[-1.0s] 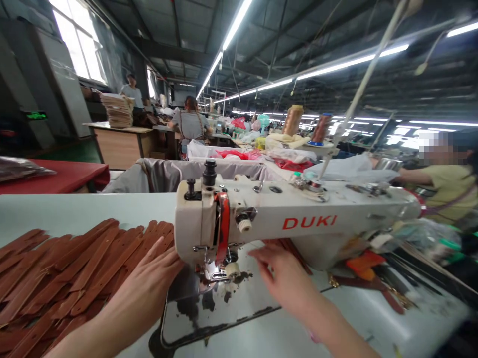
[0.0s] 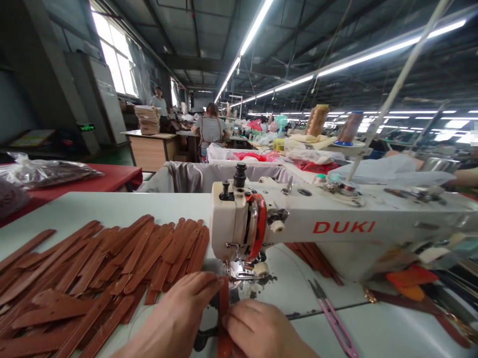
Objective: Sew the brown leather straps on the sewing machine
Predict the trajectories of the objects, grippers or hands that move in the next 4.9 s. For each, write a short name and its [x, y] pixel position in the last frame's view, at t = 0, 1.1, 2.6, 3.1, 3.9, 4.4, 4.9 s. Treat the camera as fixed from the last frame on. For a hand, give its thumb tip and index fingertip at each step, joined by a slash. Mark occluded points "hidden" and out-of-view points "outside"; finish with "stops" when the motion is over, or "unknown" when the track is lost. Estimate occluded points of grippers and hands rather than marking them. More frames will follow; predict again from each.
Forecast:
brown leather strap: [224, 316] [227, 289] hidden [226, 306] [228, 294] [228, 287] [225, 268]
left hand: [196, 303]/[225, 287] [208, 313]/[236, 291] unknown
right hand: [224, 334]/[218, 333] [235, 311]/[227, 317] unknown

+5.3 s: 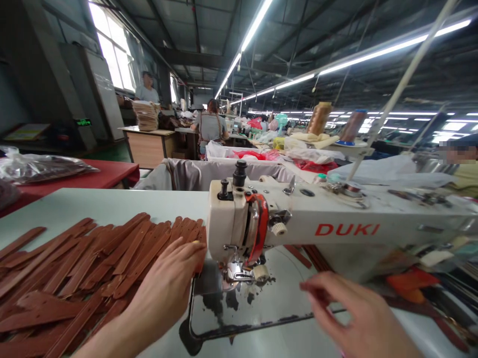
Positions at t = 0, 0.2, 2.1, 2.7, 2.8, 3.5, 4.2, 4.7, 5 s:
brown leather strap: [321, 293] hidden [225, 273] [225, 286] [225, 289] [226, 305] [224, 283] [223, 270] [221, 271]
brown leather strap: hidden hidden hidden hidden hidden hidden hidden [302, 256] [311, 267]
left hand: [191, 273]/[214, 262] [206, 262]/[218, 269] [203, 315]/[231, 302] unknown

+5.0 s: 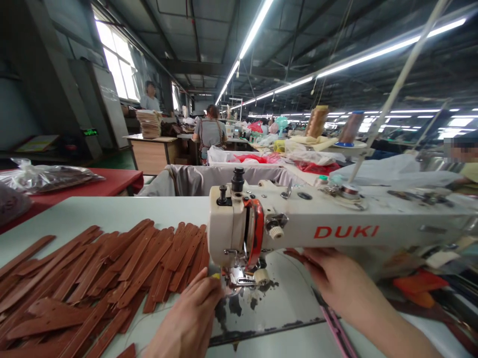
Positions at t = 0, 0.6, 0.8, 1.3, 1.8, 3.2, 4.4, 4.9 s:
brown leather strap: [223, 276] [195, 253] [193, 256] stops
brown leather strap: [314, 271] [230, 328] [231, 325] [232, 320] [231, 326] [226, 294] hidden [225, 314]
left hand: [207, 307]/[229, 285] [195, 288]/[208, 267] [186, 332]/[194, 278] [155, 323]/[165, 277] [177, 332]/[208, 297] [208, 324]/[234, 303] unknown
right hand: [310, 262]/[297, 257] [232, 340]/[220, 327] [234, 333]/[224, 320] [238, 338]/[225, 321] [234, 337]/[221, 322] [236, 326]/[225, 323] unknown

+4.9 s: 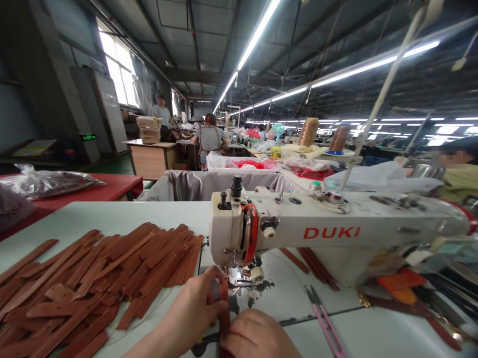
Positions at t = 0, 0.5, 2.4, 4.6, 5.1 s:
brown leather strap: [224, 310] [226, 305] [202, 248] hidden hidden
left hand: [217, 305]/[221, 291] [220, 307]/[236, 297] [199, 272]/[219, 269] unknown
right hand: [229, 349]/[222, 345] [233, 323]/[226, 332] [231, 326]/[223, 322] [232, 313]/[232, 319] unknown

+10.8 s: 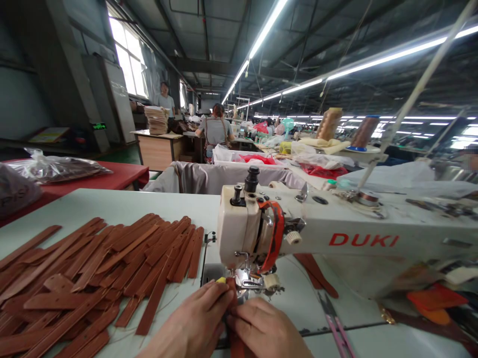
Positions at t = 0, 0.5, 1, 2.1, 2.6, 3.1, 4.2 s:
brown leather strap: [235, 318] [234, 312] [232, 302] hidden [225, 317] [231, 310] [232, 283]
left hand: [216, 319]/[238, 300] [223, 307]/[243, 303] [223, 307]/[240, 304] unknown
right hand: [238, 329]/[225, 324] [235, 327]/[227, 324] [239, 322]/[230, 320] [246, 325]/[238, 332] outside [243, 336]/[230, 340] [251, 325]/[234, 324]

